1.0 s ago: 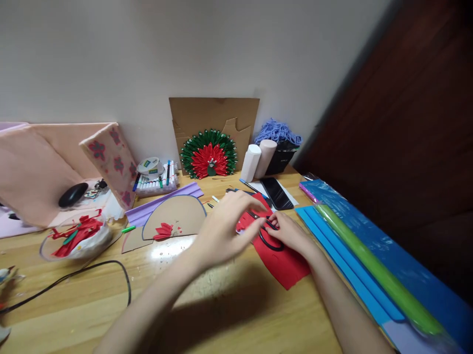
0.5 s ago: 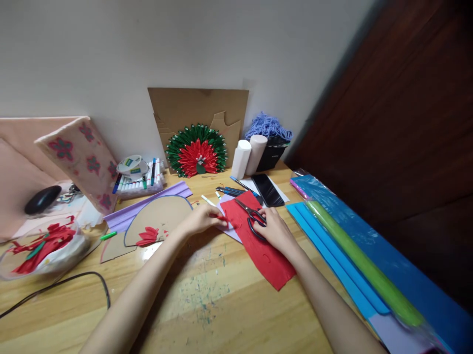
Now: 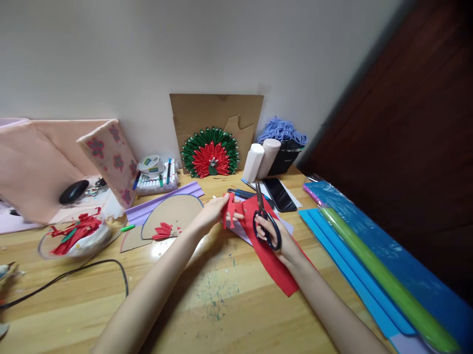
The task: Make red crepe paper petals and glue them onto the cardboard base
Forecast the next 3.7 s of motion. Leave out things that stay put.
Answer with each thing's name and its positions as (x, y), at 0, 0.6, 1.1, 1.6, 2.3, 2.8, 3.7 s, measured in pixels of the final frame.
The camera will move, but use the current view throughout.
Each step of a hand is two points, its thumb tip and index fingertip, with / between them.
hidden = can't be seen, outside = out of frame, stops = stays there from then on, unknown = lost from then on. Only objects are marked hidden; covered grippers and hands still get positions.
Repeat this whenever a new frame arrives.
black-handled scissors: (264, 218) (126, 258) (193, 223) (281, 217) (264, 211) (243, 205) (240, 194)
red crepe paper sheet: (269, 251) (269, 251) (269, 251) (276, 244) (213, 202) (182, 223) (201, 203)
ragged red crepe paper scrap: (234, 210) (70, 237) stops
left hand: (230, 193)/(240, 202) (58, 225)/(63, 226) (150, 211)/(156, 210) unknown
right hand: (256, 217)/(257, 224) (120, 257)/(127, 260) (192, 214)/(190, 223) (273, 219)/(287, 219) (247, 210)/(253, 214) (234, 219)/(243, 212) (218, 201)/(231, 199)

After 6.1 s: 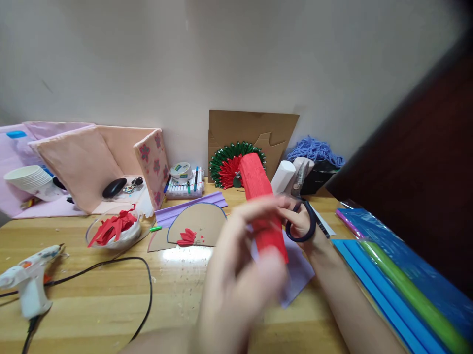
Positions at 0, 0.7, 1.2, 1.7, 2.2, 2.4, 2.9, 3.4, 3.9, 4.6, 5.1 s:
black-handled scissors: (297, 217) (270, 226) (281, 226) stops
red crepe paper sheet: (261, 202) (227, 203) (220, 200) (220, 211) (223, 212) (221, 213) (222, 202) (246, 199) (241, 197) (254, 210) (257, 197)
left hand: (247, 210)/(232, 182) (226, 186)/(230, 207) (215, 176)/(219, 195) (206, 171)/(206, 197) (204, 174)/(206, 193) (192, 174)/(195, 192) (221, 178)/(223, 196) (242, 192)/(243, 201) (248, 205)/(243, 212) (239, 197)/(236, 206) (233, 194)/(235, 193)
right hand: (273, 206)/(279, 207) (270, 227)/(269, 223) (232, 225)/(234, 238) (233, 230)/(229, 229) (232, 227)/(237, 238) (232, 226)/(239, 244) (231, 226)/(238, 243) (246, 209)/(239, 223) (245, 213)/(244, 214) (255, 214)/(252, 201) (268, 199)/(267, 194)

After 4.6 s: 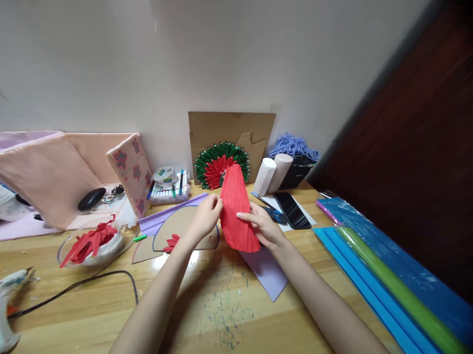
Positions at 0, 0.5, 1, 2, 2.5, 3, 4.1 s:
black-handled scissors: (256, 226) (256, 226) (256, 226) (256, 226) (256, 226) (254, 226) (263, 250)
red crepe paper sheet: (237, 210) (239, 197) (230, 209) (234, 197) (220, 184) (211, 187) (223, 194)
left hand: (222, 199)/(220, 208) (216, 196)/(219, 195) (217, 194)/(217, 199) (236, 205)/(237, 199) (234, 200)/(231, 195) (226, 195)/(222, 192) (239, 205)/(239, 204)
right hand: (238, 214)/(235, 202) (250, 199)/(249, 193) (255, 193)/(251, 199) (248, 204)/(243, 203) (254, 204)/(251, 207) (260, 236)/(259, 229) (276, 239)/(246, 257)

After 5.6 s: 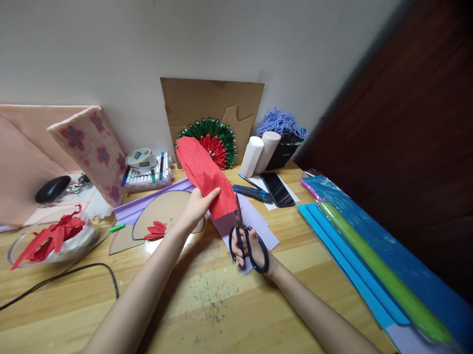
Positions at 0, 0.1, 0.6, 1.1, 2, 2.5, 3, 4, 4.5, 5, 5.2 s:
black-handled scissors: (244, 236) (244, 236) (244, 236) (241, 242) (238, 243) (238, 242) (242, 236) (241, 242) (230, 237) stops
red crepe paper sheet: (207, 177) (207, 177) (205, 176) (204, 176) (207, 182) (209, 186) (217, 192) (241, 191) (230, 193) (226, 194) (227, 198)
left hand: (222, 187)/(221, 186) (223, 187)/(222, 186) (219, 187)/(218, 183) (214, 192)/(215, 187) (212, 198)/(213, 193) (215, 201)/(214, 196) (205, 177)/(210, 193) (211, 186)/(213, 192) (202, 184)/(204, 185) (199, 179)/(202, 181) (200, 177)/(202, 179)
right hand: (253, 230)/(235, 244) (254, 229)/(236, 243) (245, 233)/(237, 244) (252, 241)/(235, 252) (244, 246)/(237, 252) (245, 244)/(235, 255) (250, 235)/(238, 245) (241, 248)/(234, 250) (247, 231)/(222, 246) (242, 232)/(224, 246) (246, 237)/(227, 248)

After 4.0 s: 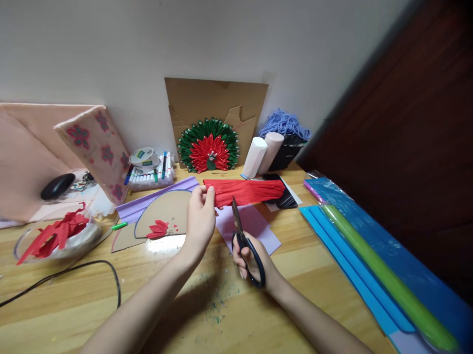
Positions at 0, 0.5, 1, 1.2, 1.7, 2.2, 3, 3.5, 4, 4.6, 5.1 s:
black-handled scissors: (243, 243) (234, 238) (234, 236) (235, 236) (227, 237) (225, 237) (222, 233) (223, 232) (220, 225) (196, 219) (198, 222)
red crepe paper sheet: (244, 192) (233, 194) (229, 194) (230, 198) (219, 202) (210, 200) (207, 198) (208, 199) (203, 196) (174, 180) (176, 199)
left hand: (214, 186)/(216, 192) (205, 184)/(206, 185) (202, 179)/(205, 181) (203, 177)/(205, 179) (195, 173)/(196, 176) (192, 174)/(191, 179) (192, 172)/(186, 172) (197, 181)/(193, 175) (192, 176)/(185, 177) (173, 168)/(172, 181) (174, 168)/(172, 180)
right hand: (243, 249)/(236, 251) (249, 232)/(224, 247) (245, 233)/(226, 246) (249, 239)/(230, 248) (238, 248)/(225, 252) (242, 244)/(222, 254) (233, 238)/(220, 249) (243, 229)/(220, 250) (241, 228)/(218, 244) (204, 229)/(193, 235) (212, 231)/(195, 239)

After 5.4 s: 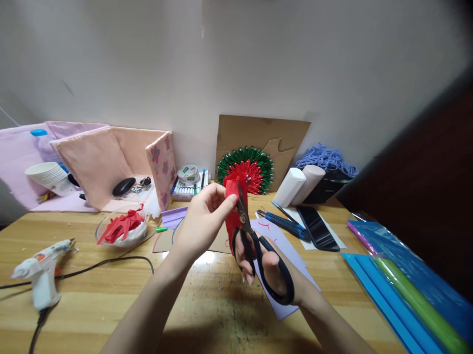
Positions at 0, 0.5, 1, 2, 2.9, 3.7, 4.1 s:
black-handled scissors: (252, 244) (254, 245) (255, 244) (256, 245) (267, 241) (268, 247) (268, 247)
red crepe paper sheet: (234, 216) (236, 223) (231, 224) (239, 213) (274, 275) stops
small red crepe paper piece: hidden hidden hidden (236, 186) (230, 197) stops
right hand: (276, 259)/(245, 261) (281, 260)/(246, 260) (274, 260)/(243, 258) (260, 257)/(245, 255) (293, 242)/(254, 258) (290, 250)/(260, 264) (284, 253)/(265, 266)

